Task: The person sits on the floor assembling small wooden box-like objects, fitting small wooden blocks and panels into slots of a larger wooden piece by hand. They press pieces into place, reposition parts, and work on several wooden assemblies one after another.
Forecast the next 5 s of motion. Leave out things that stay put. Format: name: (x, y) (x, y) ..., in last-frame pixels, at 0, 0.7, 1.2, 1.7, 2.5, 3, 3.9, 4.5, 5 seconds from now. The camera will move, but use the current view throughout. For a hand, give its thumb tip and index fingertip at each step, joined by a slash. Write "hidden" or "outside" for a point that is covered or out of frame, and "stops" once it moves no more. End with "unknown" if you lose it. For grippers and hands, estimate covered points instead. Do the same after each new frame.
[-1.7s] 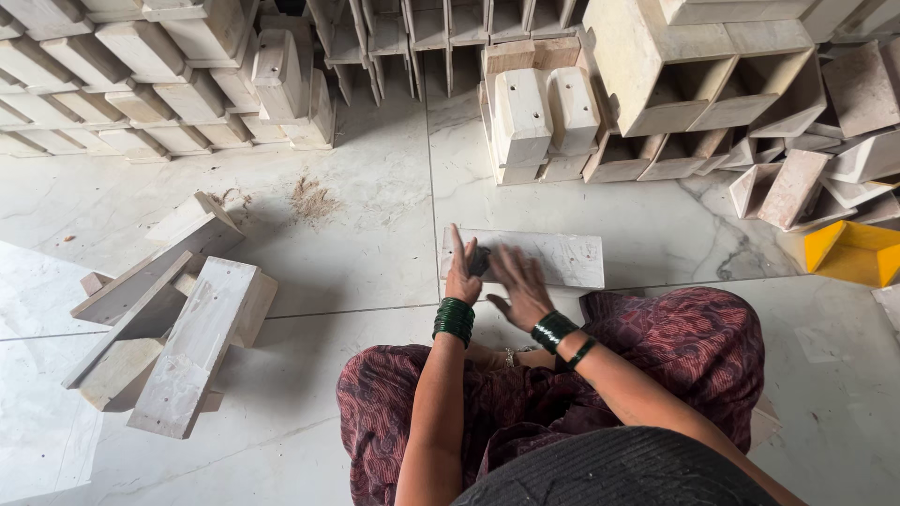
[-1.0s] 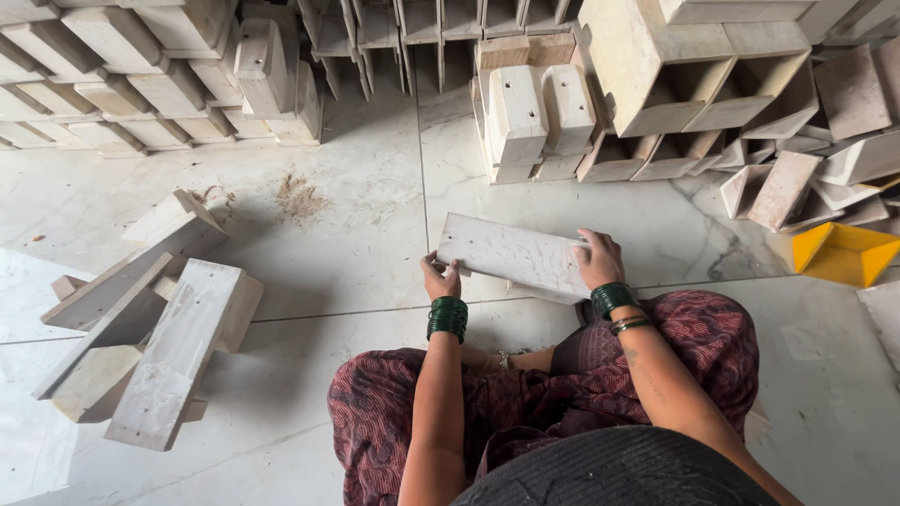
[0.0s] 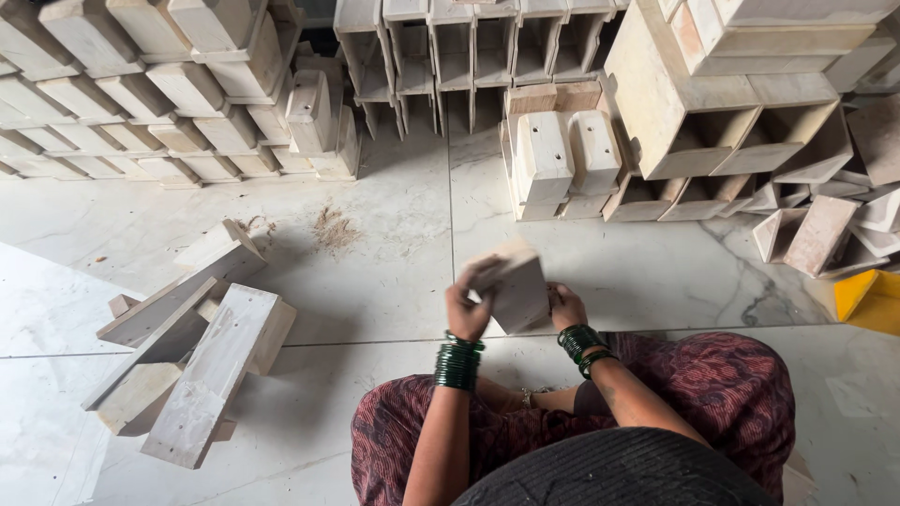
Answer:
whitewashed wooden board with attached blocks: (512, 287) (543, 287) (546, 277) (541, 276) (549, 264) (546, 259) (544, 261) (547, 266) (545, 269)
small folded sandpaper: (626, 283) (612, 279) (597, 229) (573, 243) (549, 280) hidden hidden (586, 217) hidden
left hand: (495, 286)/(498, 258) (550, 293)/(536, 276) (554, 291)/(547, 251) (552, 296)/(548, 250) (544, 293)/(549, 249) (543, 289)/(547, 248) (545, 296)/(544, 256) (549, 292)/(545, 247) (550, 293)/(546, 248)
right hand: (551, 281)/(544, 278) (612, 269)/(616, 263) (589, 235)/(602, 221) (565, 244)/(565, 241) (557, 255)/(557, 253) (558, 257)/(553, 258) (556, 248)/(554, 246) (577, 225)/(576, 228) (571, 239)/(567, 237)

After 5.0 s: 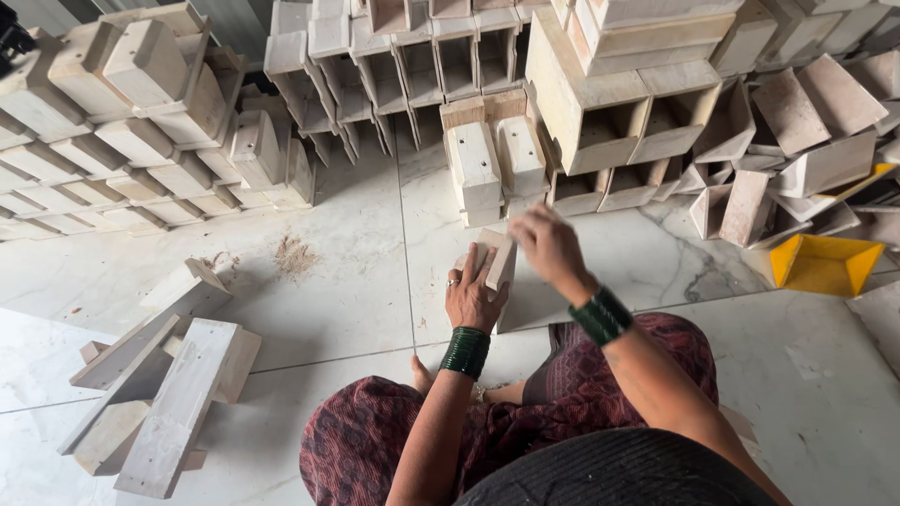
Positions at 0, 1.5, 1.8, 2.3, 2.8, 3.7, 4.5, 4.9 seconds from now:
whitewashed wooden board with attached blocks: (495, 270) (483, 291) (486, 293) (463, 281) (464, 286) (450, 277) (461, 286) (461, 290)
small folded sandpaper: hidden (518, 282) (525, 288) (471, 336) (467, 326) (460, 287) (460, 241) (460, 245)
left hand: (503, 293)/(492, 251) (486, 285)/(473, 236) (472, 289)/(449, 245) (427, 256)/(423, 234) (446, 276)/(432, 230) (435, 237)/(434, 219) (442, 235)/(441, 224) (444, 236)/(443, 224)
right hand: (507, 239)/(504, 237) (522, 282)/(520, 258) (517, 300)/(513, 275) (472, 334)/(470, 314) (459, 338)/(467, 314) (454, 267)/(450, 264) (466, 262)/(460, 256) (468, 260)/(458, 252)

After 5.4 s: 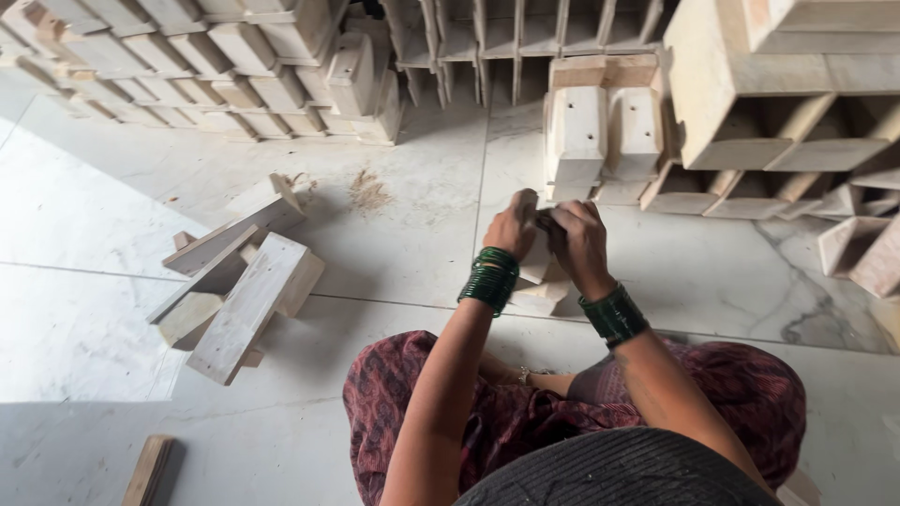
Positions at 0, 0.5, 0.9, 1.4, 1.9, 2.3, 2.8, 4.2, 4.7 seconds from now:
small folded sandpaper: (546, 219) (548, 231) (546, 216) (547, 224) (534, 263) (551, 214) (573, 203) hidden hidden
left hand: (532, 205)/(531, 193) (531, 214)/(531, 199) (527, 207)/(527, 198) (527, 205)/(529, 197) (527, 205)/(526, 200) (524, 201)/(524, 193) (528, 228)/(524, 186) (551, 216)/(541, 194) (553, 220)/(555, 197)
right hand: (549, 240)/(544, 232) (548, 247)/(541, 240) (547, 237)/(546, 223) (544, 238)/(538, 231) (542, 248)/(527, 243) (549, 224)/(546, 219) (581, 211)/(576, 203) (534, 257)/(537, 243) (522, 266)/(528, 250)

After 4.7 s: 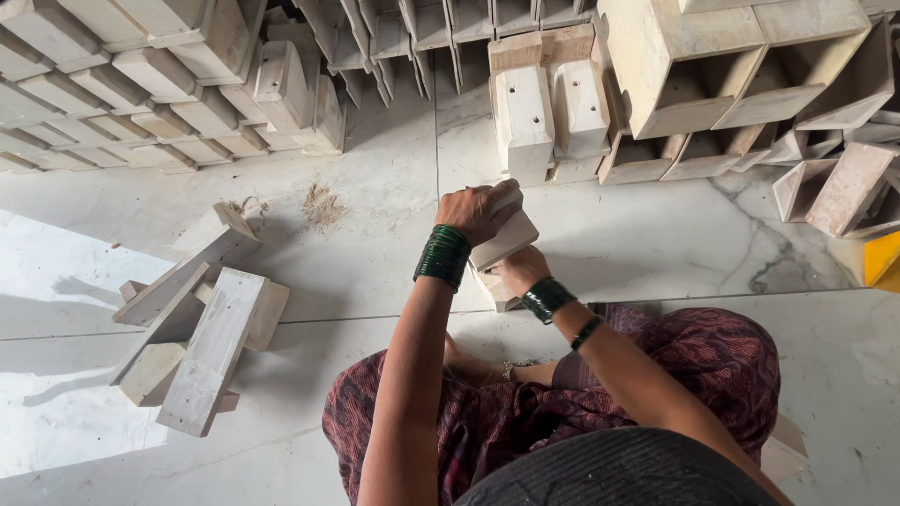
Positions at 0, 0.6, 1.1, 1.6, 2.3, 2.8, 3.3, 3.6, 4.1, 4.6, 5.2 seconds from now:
whitewashed wooden board with attached blocks: (503, 240) (511, 241) (513, 242) (514, 241) (518, 242) stops
small folded sandpaper: hidden (494, 268) hidden hidden hidden (511, 270) (519, 270) (524, 269) (523, 271) (518, 270) (505, 271)
left hand: (514, 209)/(513, 185) (530, 202)/(511, 196) (532, 202)/(509, 198) (532, 204)/(512, 196) (537, 201)/(517, 196) (536, 203)/(516, 195) (535, 207)/(514, 200) (536, 211)/(513, 202) (542, 214)/(519, 206) (543, 213)/(517, 209) (546, 228)/(513, 216)
right hand: (492, 257)/(496, 241) (498, 275)/(495, 262) (497, 272)/(488, 269) (491, 272)/(489, 264) (492, 275)/(487, 273) (521, 268)/(505, 262) (533, 262)/(518, 257) (530, 265)/(518, 260) (535, 265)/(519, 257) (530, 273)/(521, 267) (530, 281)/(517, 273)

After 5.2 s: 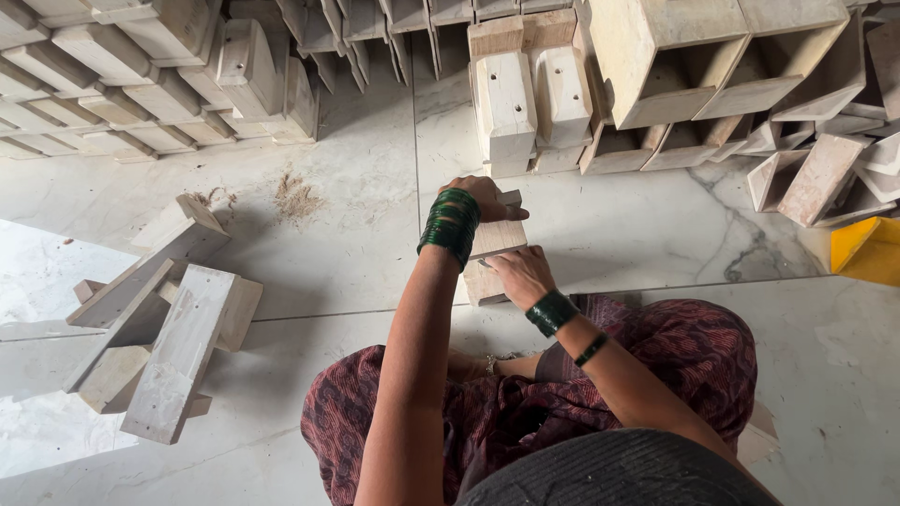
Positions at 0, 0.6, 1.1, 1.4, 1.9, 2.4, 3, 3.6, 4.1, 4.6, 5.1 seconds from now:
small folded sandpaper: (487, 263) (484, 269) hidden hidden hidden hidden (501, 274) (506, 260) (518, 264) (507, 267) (494, 270)
right hand: (511, 273)/(498, 265) (503, 274)/(486, 269) (493, 277)/(474, 271) (491, 281)/(489, 282) (499, 283)/(497, 286) (499, 273)/(487, 271) (520, 269)/(499, 265) (530, 264)/(510, 258) (532, 268)/(521, 265) (530, 273)/(520, 268) (522, 283)/(505, 276)

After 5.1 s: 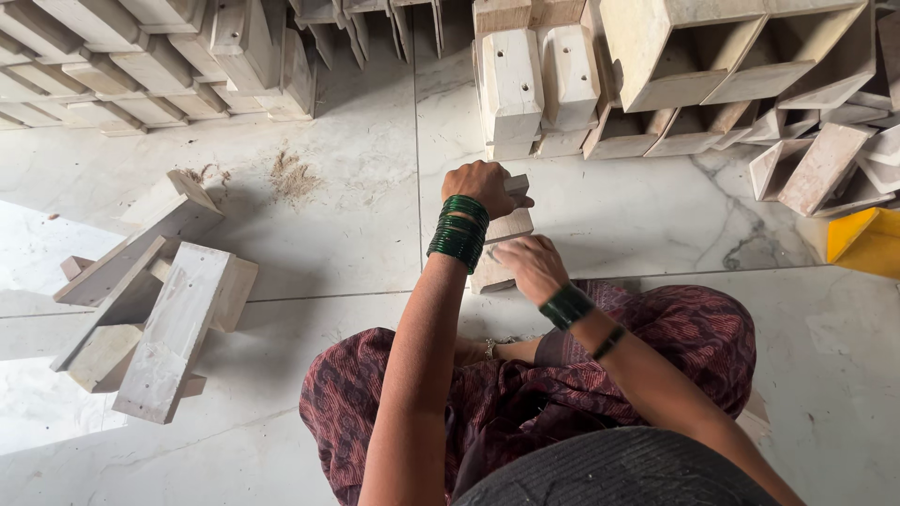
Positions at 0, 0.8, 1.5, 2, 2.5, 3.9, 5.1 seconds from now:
small folded sandpaper: (494, 254) (478, 279) hidden hidden hidden (496, 249) (520, 250)
right hand: (521, 267)/(505, 260) (502, 290)/(484, 282) (493, 273)/(479, 268) (487, 265)/(474, 265) (500, 264)/(480, 260) (516, 255)/(504, 252) (529, 254)/(524, 247)

